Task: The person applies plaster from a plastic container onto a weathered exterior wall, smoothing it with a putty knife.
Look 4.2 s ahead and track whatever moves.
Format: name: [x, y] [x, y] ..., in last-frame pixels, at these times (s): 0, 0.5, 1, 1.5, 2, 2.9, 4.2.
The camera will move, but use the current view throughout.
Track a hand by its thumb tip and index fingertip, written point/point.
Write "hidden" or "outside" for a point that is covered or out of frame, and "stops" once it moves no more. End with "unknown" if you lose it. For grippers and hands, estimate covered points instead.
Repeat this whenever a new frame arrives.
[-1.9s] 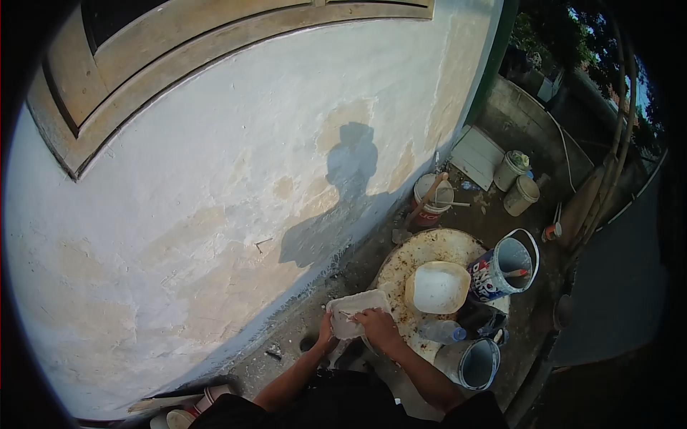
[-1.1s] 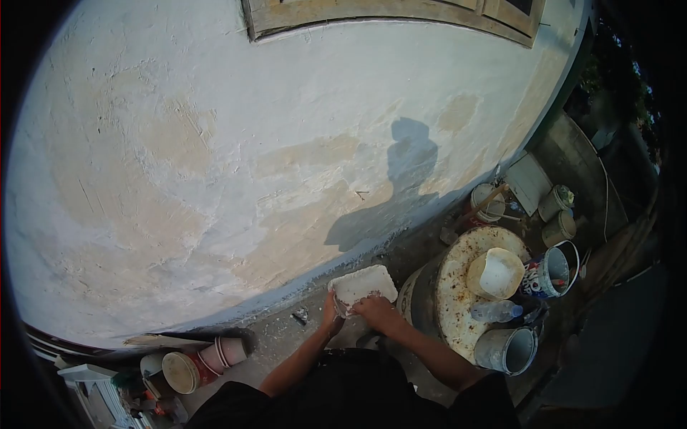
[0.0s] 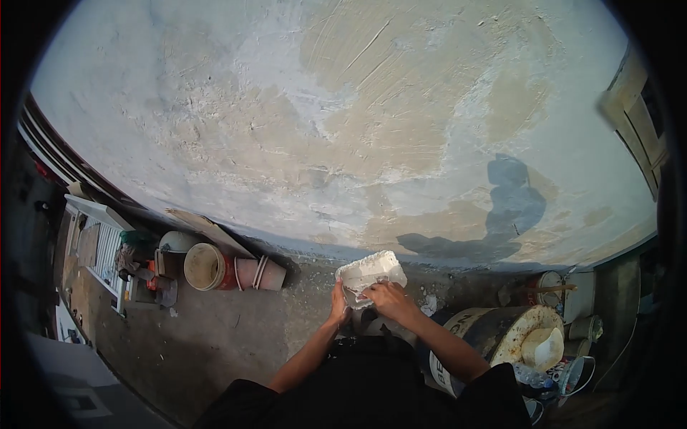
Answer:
rectangular plastic plaster container: [370, 277] [342, 276] [330, 271] [278, 261] [286, 278] [293, 316] [237, 253]
red-handled putty knife: [362, 293] [343, 296] [325, 289] [268, 274] [270, 287] [275, 328] [293, 222]
left hand: [338, 279]/[354, 276] [313, 285]/[326, 276] [300, 280]/[313, 273] [250, 253]/[268, 253] [261, 261]/[275, 266] [266, 299]/[283, 303] [220, 244]/[231, 242]
right hand: [375, 298]/[367, 294] [359, 293]/[349, 293] [339, 287]/[331, 287] [275, 276]/[275, 273] [270, 294]/[272, 291] [275, 337]/[276, 334] [288, 219]/[291, 220]

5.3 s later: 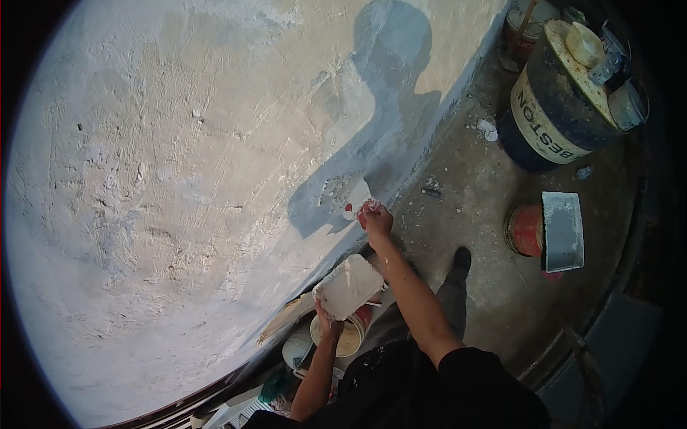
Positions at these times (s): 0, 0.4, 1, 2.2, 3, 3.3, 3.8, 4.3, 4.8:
red-handled putty knife: [360, 202] [349, 206] [314, 205] [349, 209] [310, 216] [300, 219] [354, 208] [324, 223] [351, 208]
right hand: [367, 210]/[370, 207] [350, 212]/[351, 209] [307, 214]/[309, 218] [349, 218]/[350, 214] [308, 224]/[307, 221] [300, 232]/[299, 228] [348, 212]/[351, 211] [323, 238]/[325, 235] [350, 213]/[351, 209]

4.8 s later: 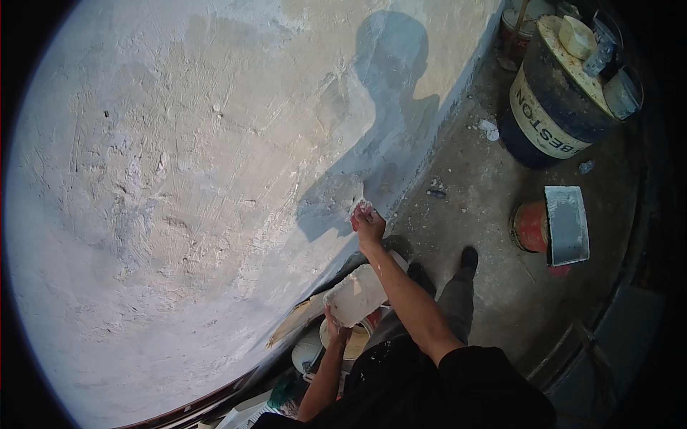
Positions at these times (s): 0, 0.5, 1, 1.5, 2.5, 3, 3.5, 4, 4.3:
rectangular plastic plaster container: [357, 295] [354, 296] [360, 291] [356, 295] [358, 291] [385, 270] [417, 259] [431, 253] [436, 252]
red-handled putty knife: [359, 206] [340, 201] [321, 221] [358, 206] [299, 218] [419, 248] [429, 255] [447, 250] [445, 256]
left hand: [328, 308]/[338, 296] [327, 303]/[340, 293] [328, 302]/[342, 293] [326, 307]/[340, 296] [326, 303]/[339, 292] [348, 281]/[361, 269] [381, 263]/[396, 254] [395, 260]/[409, 248] [402, 256]/[413, 244]
right hand: [358, 211]/[359, 207] [332, 209]/[333, 211] [319, 235]/[320, 233] [359, 212]/[358, 211] [297, 230]/[297, 229] [430, 248]/[429, 240] [445, 252]/[431, 249] [454, 244]/[450, 238] [452, 248]/[447, 241]

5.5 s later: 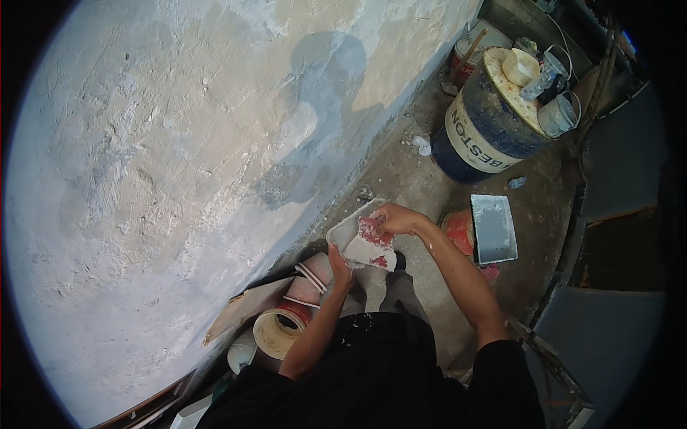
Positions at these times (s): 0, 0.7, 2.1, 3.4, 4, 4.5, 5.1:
rectangular plastic plaster container: [359, 234] [307, 264] [296, 272] [301, 279] [306, 276] [305, 279] [306, 286]
red-handled putty knife: [371, 241] [296, 188] [283, 183] [295, 198] [266, 190] [283, 191] [297, 199]
left hand: [330, 244]/[340, 234] [282, 275]/[292, 262] [269, 282]/[282, 272] [274, 285]/[286, 277] [276, 284]/[287, 277] [276, 286]/[287, 279] [279, 292]/[289, 284]
right hand: [375, 235]/[368, 230] [295, 194]/[300, 191] [281, 187]/[282, 182] [292, 201]/[297, 196] [263, 196]/[265, 193] [287, 202]/[288, 198] [295, 203]/[298, 198]

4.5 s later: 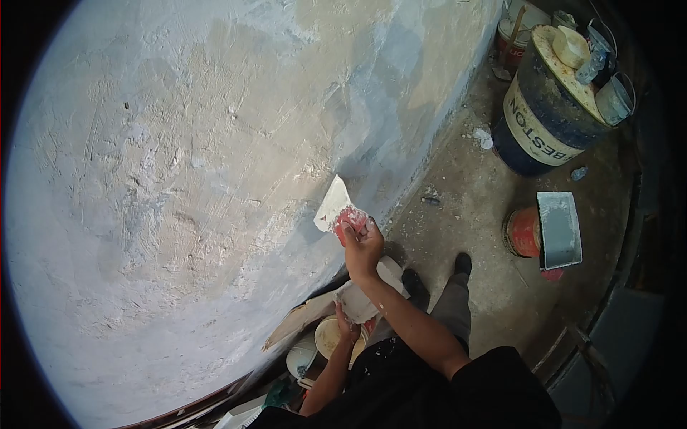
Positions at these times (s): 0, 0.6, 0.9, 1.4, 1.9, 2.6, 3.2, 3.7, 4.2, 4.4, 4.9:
red-handled putty knife: [341, 212] [359, 212] [355, 213] [333, 212] [318, 214] [313, 173] [297, 165] [375, 180] [279, 185] [343, 190] [291, 229]
left hand: [338, 302]/[349, 293] [341, 308]/[352, 298] [338, 304]/[350, 295] [339, 304]/[350, 295] [338, 304]/[350, 295] [334, 301]/[347, 292] [336, 301]/[349, 289] [332, 302]/[346, 289] [328, 307]/[343, 295] stops
right hand: [347, 224]/[348, 220] [357, 217]/[359, 211] [355, 218]/[357, 213] [332, 218]/[332, 212] [322, 224]/[324, 216] [325, 187]/[327, 182] [291, 168]/[294, 171] [378, 183]/[381, 176] [291, 200]/[295, 191] [349, 200]/[354, 191] [288, 238]/[293, 235]

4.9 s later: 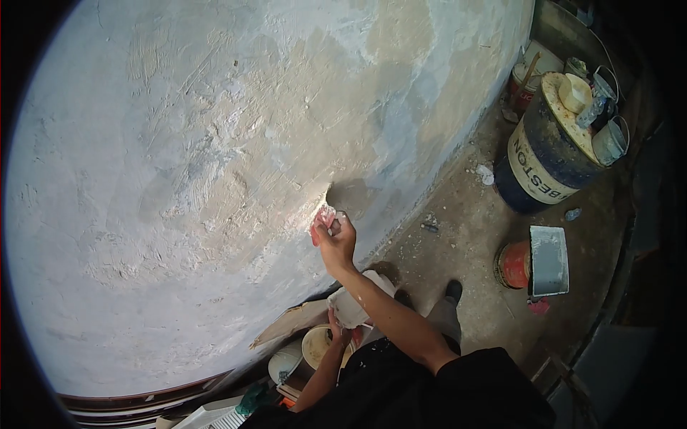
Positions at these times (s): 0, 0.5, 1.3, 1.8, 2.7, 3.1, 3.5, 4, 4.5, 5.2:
rectangular plastic plaster container: [359, 299] [382, 282] [464, 289] [472, 289] [460, 296] [454, 293] [451, 288] [444, 290] [442, 295] [437, 295]
red-handled putty knife: [323, 216] [421, 251] [485, 291] [511, 280] [506, 289] [494, 285] [482, 282] [490, 297] [484, 298] [447, 311]
left hand: [330, 307]/[344, 298] [348, 291]/[361, 280] [431, 296]/[443, 282] [434, 303]/[446, 288] [422, 311]/[435, 297] [430, 307]/[424, 297] [422, 305]/[422, 290] [410, 304]/[420, 288] [405, 304]/[420, 291] [405, 304]/[415, 290]
right hand: [318, 223]/[324, 220] [431, 253]/[429, 244] [496, 289]/[487, 281] [527, 282]/[518, 272] [516, 295]/[511, 286] [496, 298]/[482, 285] [496, 290]/[487, 278] [501, 287]/[499, 279] [490, 291]/[487, 282] [454, 303]/[447, 298]

